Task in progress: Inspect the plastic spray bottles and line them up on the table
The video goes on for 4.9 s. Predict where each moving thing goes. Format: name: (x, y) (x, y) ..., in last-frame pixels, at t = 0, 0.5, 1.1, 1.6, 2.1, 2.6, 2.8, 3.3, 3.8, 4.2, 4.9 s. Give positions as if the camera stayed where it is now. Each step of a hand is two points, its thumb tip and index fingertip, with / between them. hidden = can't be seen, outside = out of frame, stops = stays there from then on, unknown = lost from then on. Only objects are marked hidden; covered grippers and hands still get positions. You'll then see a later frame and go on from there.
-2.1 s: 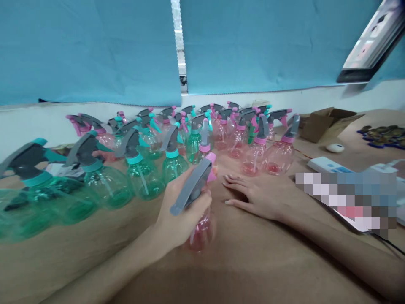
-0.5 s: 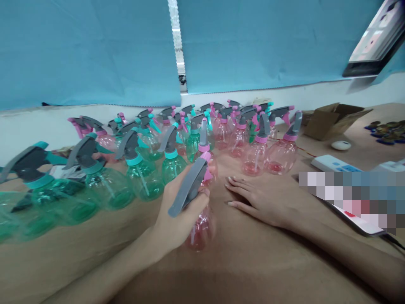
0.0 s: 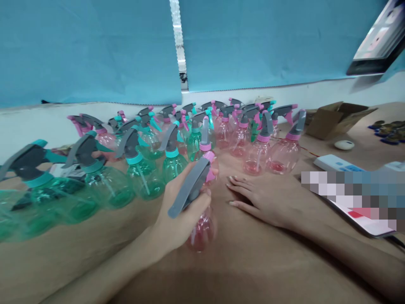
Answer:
pink spray bottle with grey trigger: (200, 211) (195, 212) (195, 207) (196, 206) (195, 207) (195, 208) (196, 207) (194, 211) (200, 211) (204, 211) (251, 216)
left hand: (207, 191)/(206, 188) (203, 196)/(207, 189) (204, 190)/(208, 181) (205, 188)/(207, 183) (207, 186)/(206, 183) (206, 187)/(206, 183) (206, 186)/(206, 183) (203, 189)/(197, 194) unknown

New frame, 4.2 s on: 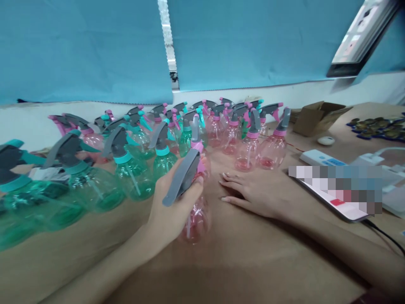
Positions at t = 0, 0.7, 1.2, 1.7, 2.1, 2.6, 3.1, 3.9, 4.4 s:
pink spray bottle with grey trigger: (192, 203) (236, 205) (275, 199) (238, 152) (227, 145) (225, 144) stops
pink spray bottle with grey trigger: (249, 145) (249, 145) (249, 145) (249, 145) (249, 145) (249, 145) (249, 145) (258, 159) (230, 197)
left hand: (199, 180)/(199, 178) (235, 178)/(235, 163) (253, 214)/(235, 172) (212, 208)/(222, 205) (220, 214)/(228, 195) (221, 217)/(227, 195) (220, 202)/(226, 190) (259, 165)/(248, 154) (253, 170)/(243, 156)
right hand: (225, 200)/(220, 183) (233, 242)/(231, 194) (261, 227)/(260, 197) (232, 170)/(237, 150) (224, 159)/(229, 144) (221, 156)/(227, 141) (259, 148)/(262, 141) (256, 165)/(262, 155) (218, 223)/(229, 187)

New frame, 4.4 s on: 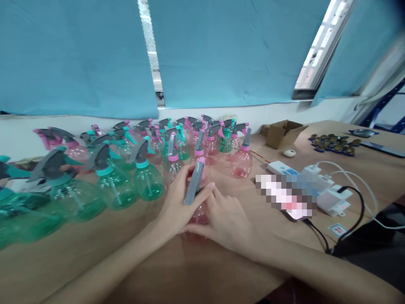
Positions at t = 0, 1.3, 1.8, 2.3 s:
pink spray bottle with grey trigger: (197, 205) (166, 214) (170, 208) (170, 207)
left hand: (209, 183)/(204, 171) (171, 197)/(169, 199) (176, 191)/(174, 191) (176, 190)/(175, 191)
right hand: (181, 227)/(198, 197) (198, 233)/(192, 199) (197, 227)/(193, 200) (196, 226)/(193, 200)

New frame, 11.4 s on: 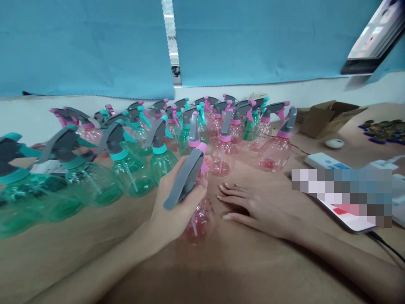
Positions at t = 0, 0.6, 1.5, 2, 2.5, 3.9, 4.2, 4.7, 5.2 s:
pink spray bottle with grey trigger: (195, 203) (196, 204) (195, 204) (196, 205) (194, 205) (227, 197) (261, 185) (261, 154) (251, 142)
left hand: (202, 182)/(201, 180) (205, 181)/(202, 182) (204, 180)/(202, 182) (207, 179)/(204, 179) (208, 177)/(203, 178) (247, 173)/(236, 156) (286, 173)/(270, 146) (239, 189)/(236, 175) (234, 192)/(237, 183)

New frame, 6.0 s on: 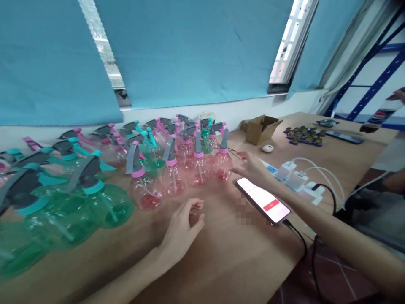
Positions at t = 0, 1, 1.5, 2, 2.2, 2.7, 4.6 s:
pink spray bottle with grey trigger: (223, 158) (208, 195) (164, 231) (147, 238) (143, 239) (141, 240) (145, 236)
left hand: (200, 215)/(203, 206) (173, 218)/(174, 211) (161, 232)/(154, 201) (150, 221)/(155, 206) (149, 223)/(155, 198) (148, 221)/(149, 214) (152, 219)/(150, 208)
right hand: (229, 168)/(234, 156) (199, 228)/(204, 189) (150, 275)/(162, 215) (151, 275)/(156, 224) (177, 235)/(176, 213) (182, 225)/(184, 213) (182, 243)/(178, 218)

